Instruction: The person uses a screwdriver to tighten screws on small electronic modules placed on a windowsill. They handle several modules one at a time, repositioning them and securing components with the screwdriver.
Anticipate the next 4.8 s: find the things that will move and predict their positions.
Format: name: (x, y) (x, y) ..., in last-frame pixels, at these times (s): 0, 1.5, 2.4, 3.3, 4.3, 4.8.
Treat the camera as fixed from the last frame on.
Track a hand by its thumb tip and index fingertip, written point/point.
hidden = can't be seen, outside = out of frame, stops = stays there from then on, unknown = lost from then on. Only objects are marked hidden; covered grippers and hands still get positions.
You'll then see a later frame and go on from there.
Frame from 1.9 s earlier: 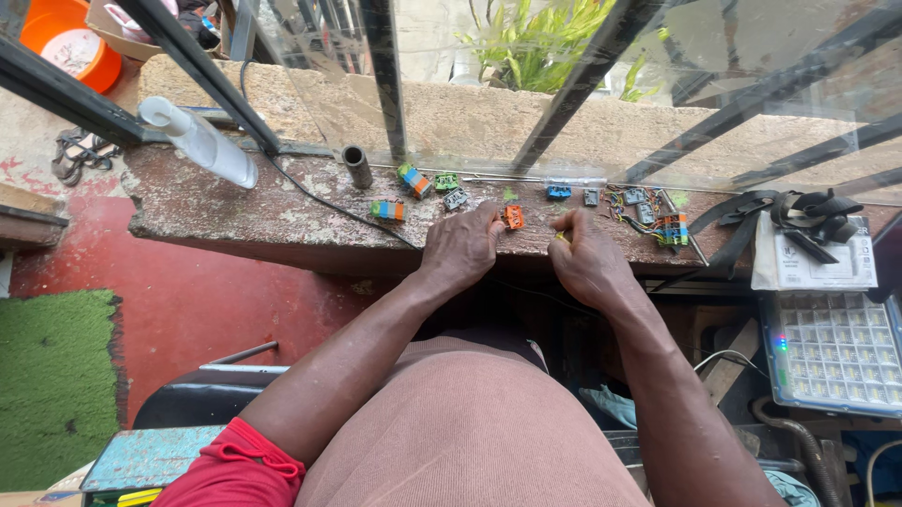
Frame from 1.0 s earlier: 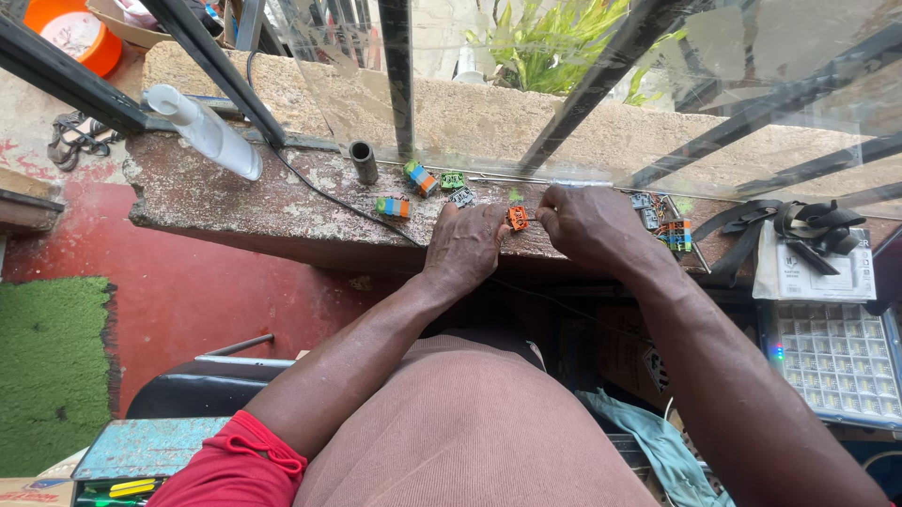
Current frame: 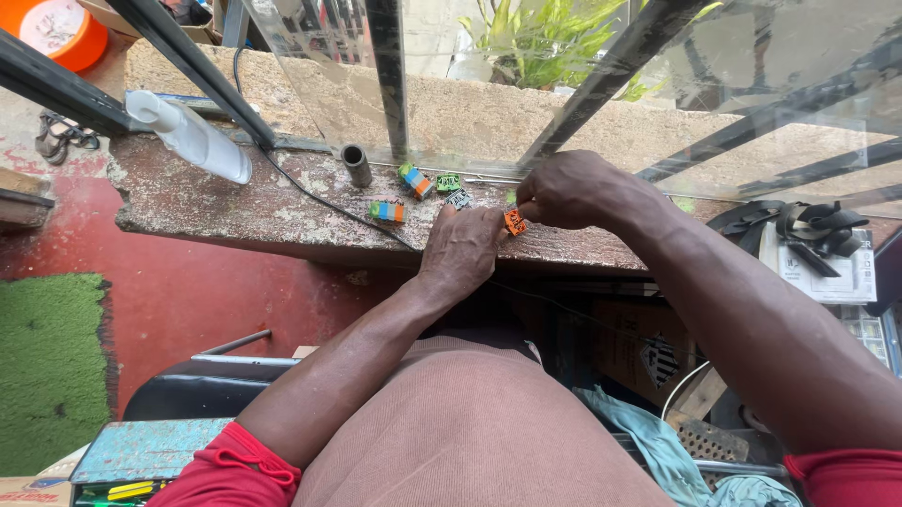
orange terminal block: (516, 223) (531, 213) (522, 224) (548, 213) stops
small yellow screwdriver: hidden (553, 208) (553, 238) (562, 213) stops
left hand: (503, 229)/(496, 226) (486, 232)/(490, 225) (520, 241)/(535, 206) (503, 233)/(511, 203) (516, 240)/(524, 219) (517, 240)/(524, 220)
right hand: (516, 210)/(528, 214) (563, 208)/(563, 218) (564, 232)/(547, 244) (555, 218)/(539, 216) (554, 222)/(546, 216) (551, 221)/(544, 224)

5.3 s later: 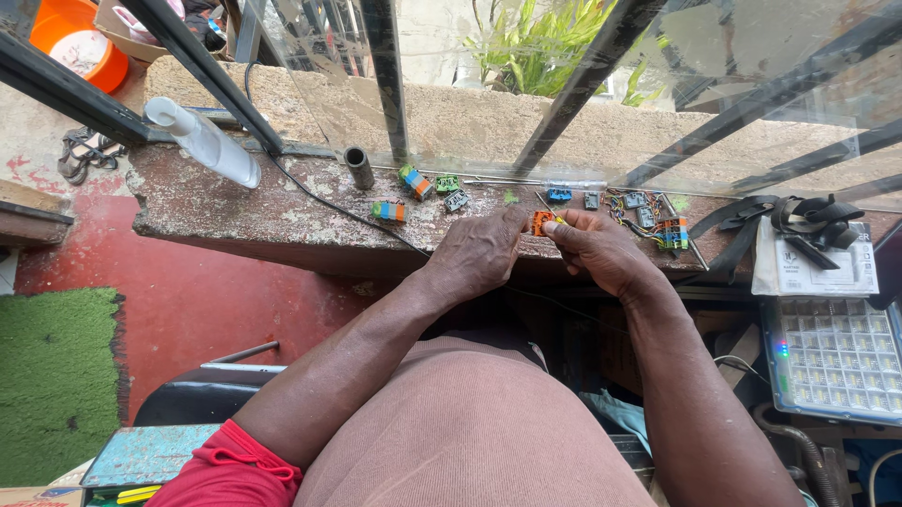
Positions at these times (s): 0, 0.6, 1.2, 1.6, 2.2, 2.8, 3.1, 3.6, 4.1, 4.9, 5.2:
left hand: (515, 234)/(519, 220) (500, 226)/(509, 223) (501, 233)/(510, 219) (502, 238)/(510, 223) (501, 237)/(512, 223) (503, 238)/(512, 224) (504, 237)/(516, 227) (509, 233)/(515, 224) (491, 233)/(507, 234) (506, 240)/(511, 219) (509, 239)/(511, 223)
right hand: (548, 223)/(539, 230) (557, 225)/(565, 218) (552, 228)/(556, 224) (552, 228)/(554, 225) (545, 225)/(554, 233) (544, 219)/(547, 224) (538, 215)/(538, 216) (542, 216)/(551, 219) stops

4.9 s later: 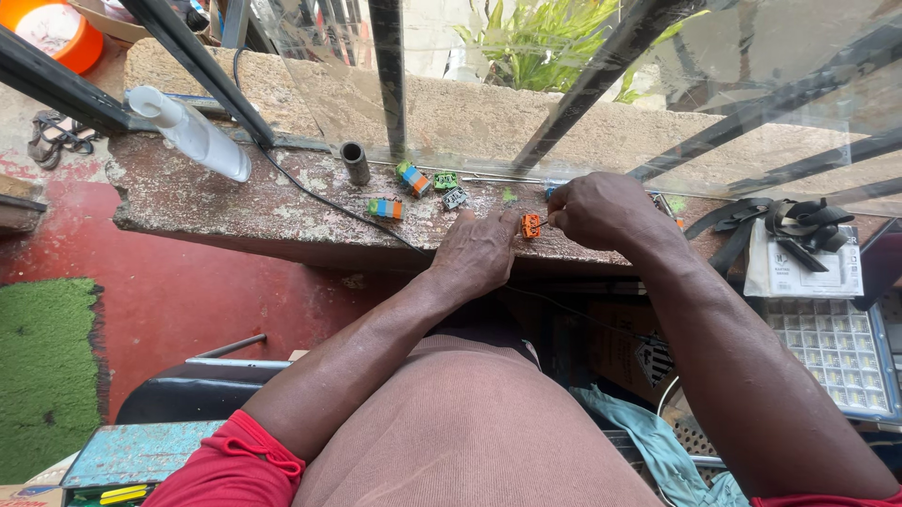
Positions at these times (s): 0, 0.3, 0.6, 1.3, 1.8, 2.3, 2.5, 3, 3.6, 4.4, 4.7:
small yellow screwdriver: (545, 223) (547, 222) (547, 222) (547, 221) (548, 221) (548, 222) (547, 223) (547, 223) (544, 224) (588, 218) (583, 217)
right hand: (554, 220)/(553, 216) (552, 220)/(553, 214) (554, 218)/(553, 216) (553, 219)/(552, 214) (554, 220)/(554, 215) (553, 219)/(553, 215) (554, 219)/(553, 216) (553, 220)/(553, 216) (551, 220)/(550, 218) (583, 227)/(584, 218) (582, 227)/(588, 212)

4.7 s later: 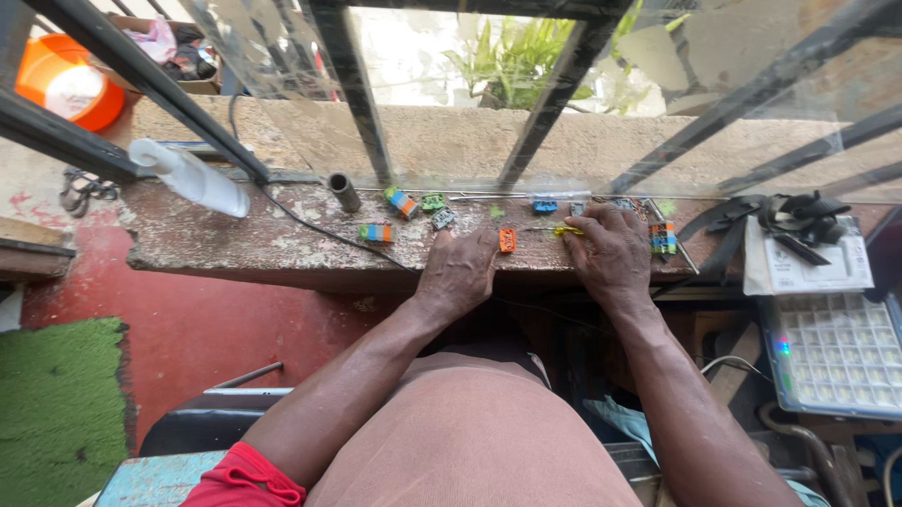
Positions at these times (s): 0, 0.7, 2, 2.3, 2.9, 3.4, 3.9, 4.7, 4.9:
large clear-handled screwdriver: (533, 196) (543, 196) (596, 213) (575, 216) (574, 211) (567, 219) (552, 222) (531, 189) (537, 194)
right hand: (569, 238)/(572, 223) (574, 214)/(579, 199) (576, 214)/(573, 205) (558, 214)/(566, 194) (555, 217)/(570, 195) (549, 225)/(574, 201) (532, 231)/(550, 212) (516, 192)/(529, 177) (521, 198)/(534, 185)

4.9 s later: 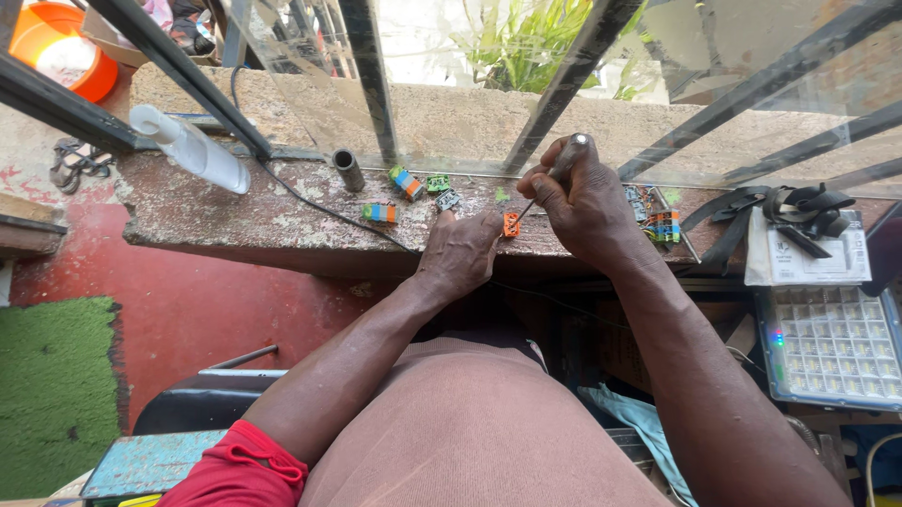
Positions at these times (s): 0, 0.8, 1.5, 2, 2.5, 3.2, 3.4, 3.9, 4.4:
large clear-handled screwdriver: (554, 173) (553, 201) (543, 191) (544, 192) (532, 189) (548, 190) (542, 193) (541, 186) (558, 182)
right hand: (537, 177)/(550, 164) (563, 177)/(582, 166) (546, 144)/(561, 130) (549, 150)/(561, 135) (522, 170)/(525, 154) (547, 183)/(548, 162) (541, 191)/(539, 176) (534, 169)/(540, 156) (564, 165)/(569, 147)

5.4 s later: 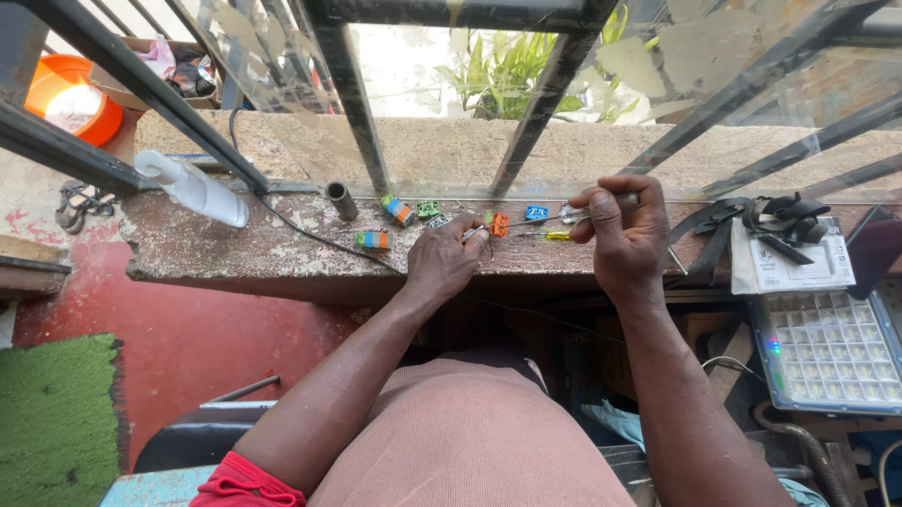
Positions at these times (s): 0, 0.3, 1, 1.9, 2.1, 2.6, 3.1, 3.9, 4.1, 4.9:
large clear-handled screwdriver: (576, 213) (579, 212) (680, 194) (554, 323) (541, 327) hidden hidden (623, 284) (625, 292) hidden
short metal pin: (475, 232) (480, 229) hidden (439, 244) (463, 242) hidden hidden hidden hidden (431, 256)
left hand: (483, 234)/(483, 227) (496, 244)/(486, 215) (503, 237)/(495, 211) (448, 243)/(449, 233) (462, 242)/(468, 227) (469, 217)/(466, 225) (465, 215)/(459, 228) (570, 220)/(558, 220) (612, 197)/(604, 199) (433, 261)/(428, 249)
right hand: (597, 198)/(605, 186) (607, 198)/(611, 188) (700, 156)/(699, 136) (493, 265)/(507, 261) (493, 259)/(500, 257) (489, 242)/(495, 241) (489, 238)/(495, 238) (626, 206)/(627, 205) (618, 219)/(629, 224) (458, 210)/(476, 217)

